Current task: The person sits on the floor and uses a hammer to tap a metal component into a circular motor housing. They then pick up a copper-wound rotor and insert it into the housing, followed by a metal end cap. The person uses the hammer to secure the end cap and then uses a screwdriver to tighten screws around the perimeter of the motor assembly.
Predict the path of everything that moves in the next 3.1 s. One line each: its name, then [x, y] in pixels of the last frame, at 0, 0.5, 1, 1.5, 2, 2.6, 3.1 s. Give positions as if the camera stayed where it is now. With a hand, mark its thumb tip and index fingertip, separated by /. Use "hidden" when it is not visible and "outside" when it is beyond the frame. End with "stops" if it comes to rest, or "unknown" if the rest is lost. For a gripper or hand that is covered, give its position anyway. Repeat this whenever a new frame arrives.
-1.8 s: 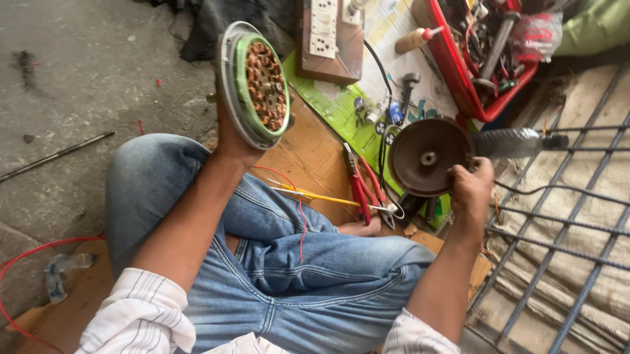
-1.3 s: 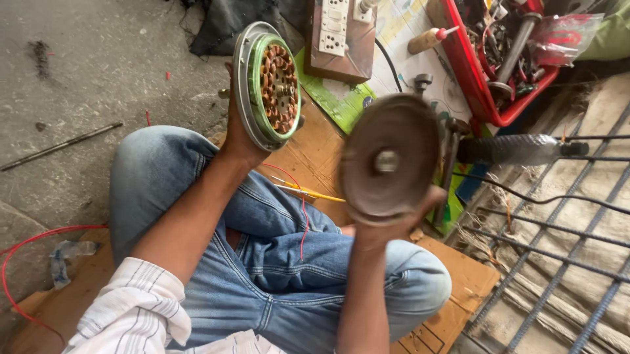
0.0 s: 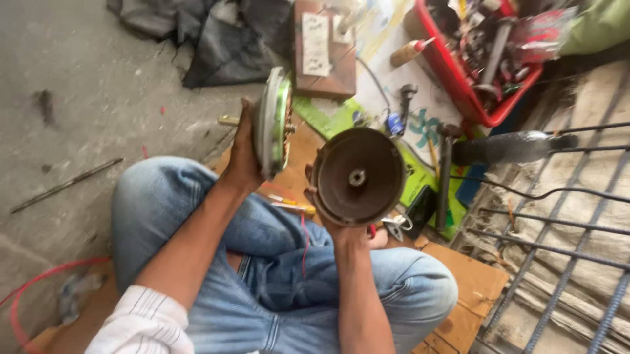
grey motor housing with copper windings and shaft: [275, 124] [275, 128] [276, 130] [285, 140] [302, 159] [313, 171] [315, 173]
dark round motor end cap: [358, 177] [357, 174] [336, 180] [343, 180] stops
left hand: [241, 102]/[284, 104] [243, 104]/[283, 105] [243, 105]/[287, 111] [249, 117]/[281, 113] [270, 133]/[298, 122] [287, 144]/[310, 133] [286, 145]/[313, 134]
right hand: [373, 175]/[341, 152] [367, 172]/[337, 152] [364, 174]/[334, 154] [366, 177]/[341, 159] [358, 174]/[338, 155] [358, 177]/[333, 157] [358, 178]/[328, 157]

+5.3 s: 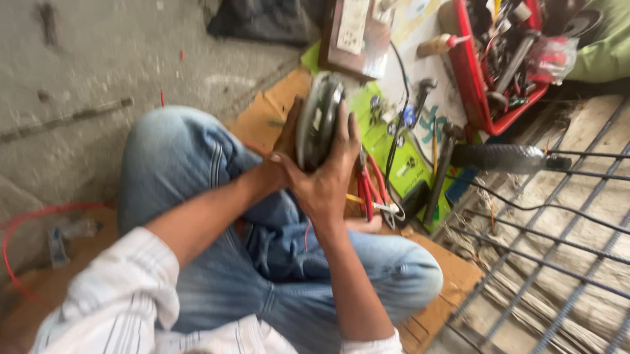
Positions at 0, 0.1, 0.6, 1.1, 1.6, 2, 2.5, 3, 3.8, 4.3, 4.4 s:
grey motor housing with copper windings and shaft: [313, 120] [318, 118] [307, 127] [308, 129] [303, 128] [306, 127] [300, 134] [314, 125] [305, 136] [318, 133] [331, 133]
dark round motor end cap: [332, 123] [340, 119] hidden hidden hidden hidden hidden [321, 91] [324, 94] [325, 96] [339, 104]
left hand: [331, 153]/[337, 118] [322, 121]/[318, 85] [282, 119]/[276, 89] [320, 77]/[306, 68] [289, 85]/[273, 87] [281, 89]/[281, 86] [292, 93]/[278, 94] [301, 93]/[286, 88] [301, 95]/[288, 94] [307, 104]/[299, 83] [316, 112]/[305, 87]
right hand: [276, 157]/[346, 110] [298, 143]/[355, 104] [332, 137]/[324, 121] [335, 136]/[336, 119] [338, 122]/[331, 118] [343, 122]/[332, 120] [338, 123]/[330, 131] [356, 127]/[355, 121] [343, 129]/[335, 129] [359, 135]/[346, 137] [380, 151]/[370, 137]

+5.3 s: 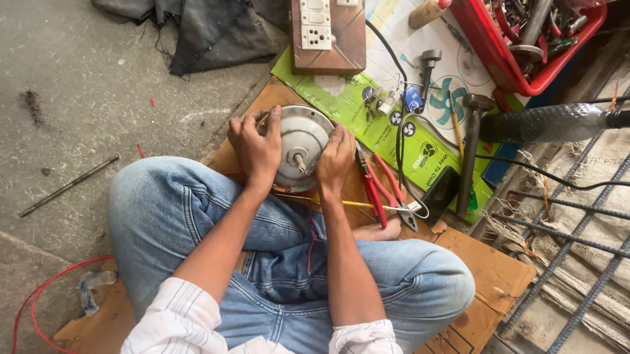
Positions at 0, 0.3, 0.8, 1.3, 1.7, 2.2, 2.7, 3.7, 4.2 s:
grey motor housing with copper windings and shaft: [299, 148] [298, 148] [296, 147] [294, 144] [297, 145] [298, 144] [305, 135] [293, 147] [291, 148]
left hand: [279, 110]/[263, 115] [285, 108]/[270, 108] [283, 103]/[266, 109] [278, 98]/[265, 109] [277, 100]/[264, 105] [276, 103]/[266, 110] [281, 97]/[268, 107] [282, 99]/[265, 104] [275, 102]/[263, 111]
right hand: [340, 128]/[334, 123] [338, 130]/[333, 119] [350, 128]/[343, 126] [333, 127]/[333, 129] [337, 129]/[338, 123] [338, 130]/[344, 126] [338, 125]/[355, 116] [332, 126]/[332, 119] [330, 130]/[328, 131]

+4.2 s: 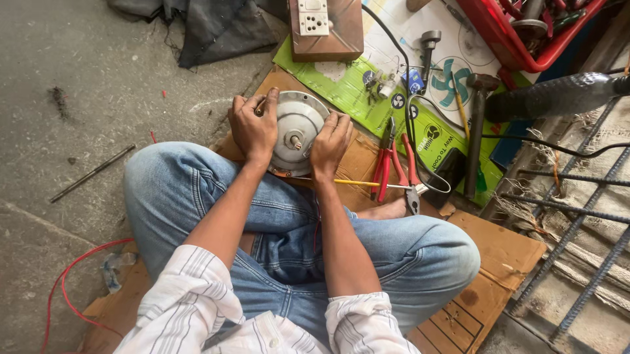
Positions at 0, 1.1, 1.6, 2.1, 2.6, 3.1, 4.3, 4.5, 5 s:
grey motor housing with copper windings and shaft: [296, 134] [303, 113] [302, 113] [299, 115] [296, 113] [301, 110] stops
hammer with dark metal handle: [476, 128] [476, 128] [476, 128] [481, 114] [492, 108] [421, 129] [322, 147] [462, 129] [334, 141]
left hand: [279, 89]/[268, 99] [282, 62]/[269, 70] [289, 62]/[273, 72] [272, 61]/[256, 61] [310, 118]/[310, 104] [319, 113]/[316, 96] [317, 104]/[317, 93] stops
right hand: [334, 115]/[332, 117] [343, 94]/[347, 90] [388, 110]/[396, 104] [473, 139]/[493, 126] [486, 121]/[495, 120] [414, 170]/[430, 132] [336, 172]/[343, 136] [390, 189]/[442, 166] [327, 173]/[308, 166]

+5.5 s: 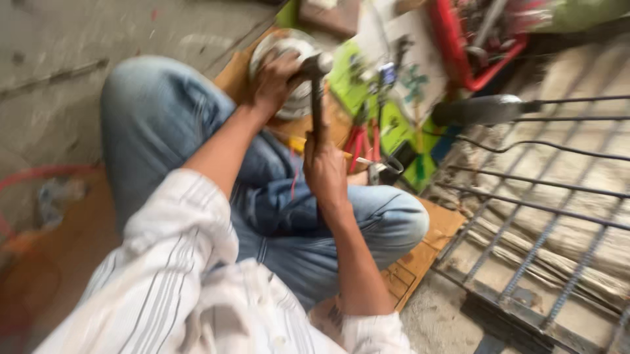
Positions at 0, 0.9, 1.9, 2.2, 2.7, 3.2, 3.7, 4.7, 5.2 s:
grey motor housing with copper windings and shaft: [287, 73] [291, 74] [283, 89] [282, 95] [277, 103] [275, 101] [277, 102] [285, 84] [283, 83]
hammer with dark metal handle: [317, 113] [315, 114] [342, 107] stops
left hand: [313, 66]/[316, 52] [310, 100]/[295, 33] [279, 41]/[276, 39] [281, 47]/[275, 45] [279, 59]/[270, 56] [273, 53]/[269, 49] [272, 53]/[272, 51] [279, 86]/[290, 70] [307, 86]/[292, 65]
right hand: [315, 133]/[330, 104] [301, 125]/[321, 99] [317, 90]/[326, 82] [316, 97]/[317, 94] [313, 98]/[313, 96] [312, 98]/[310, 101] [315, 100]/[308, 107] [343, 108]/[356, 99] [294, 102]/[319, 83]

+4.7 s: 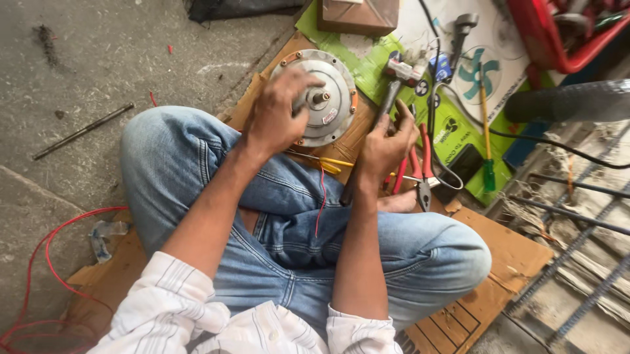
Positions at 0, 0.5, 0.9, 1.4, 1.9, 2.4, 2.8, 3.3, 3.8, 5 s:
grey motor housing with copper windings and shaft: [313, 97] [313, 96] [313, 96] [316, 95] [315, 98] [319, 96] [322, 91] [311, 104] [302, 114] [311, 106]
hammer with dark metal handle: [386, 110] [386, 110] [386, 110] [386, 110] [386, 110] [386, 110] [386, 110] [386, 110] [386, 110] [433, 166]
left hand: [305, 103]/[316, 82] [338, 98]/[319, 76] [333, 110]/[329, 67] [309, 90]/[319, 67] [317, 47]/[292, 45] [312, 49]/[284, 39] [315, 41]/[292, 38] unknown
right hand: [385, 116]/[401, 104] [326, 116]/[355, 88] [326, 114]/[354, 88] [326, 113]/[354, 88] [327, 118]/[356, 92] [332, 121]/[360, 90] [374, 128]/[389, 102] [534, 136]/[548, 118] [459, 167]/[472, 150] [439, 136]/[466, 129]

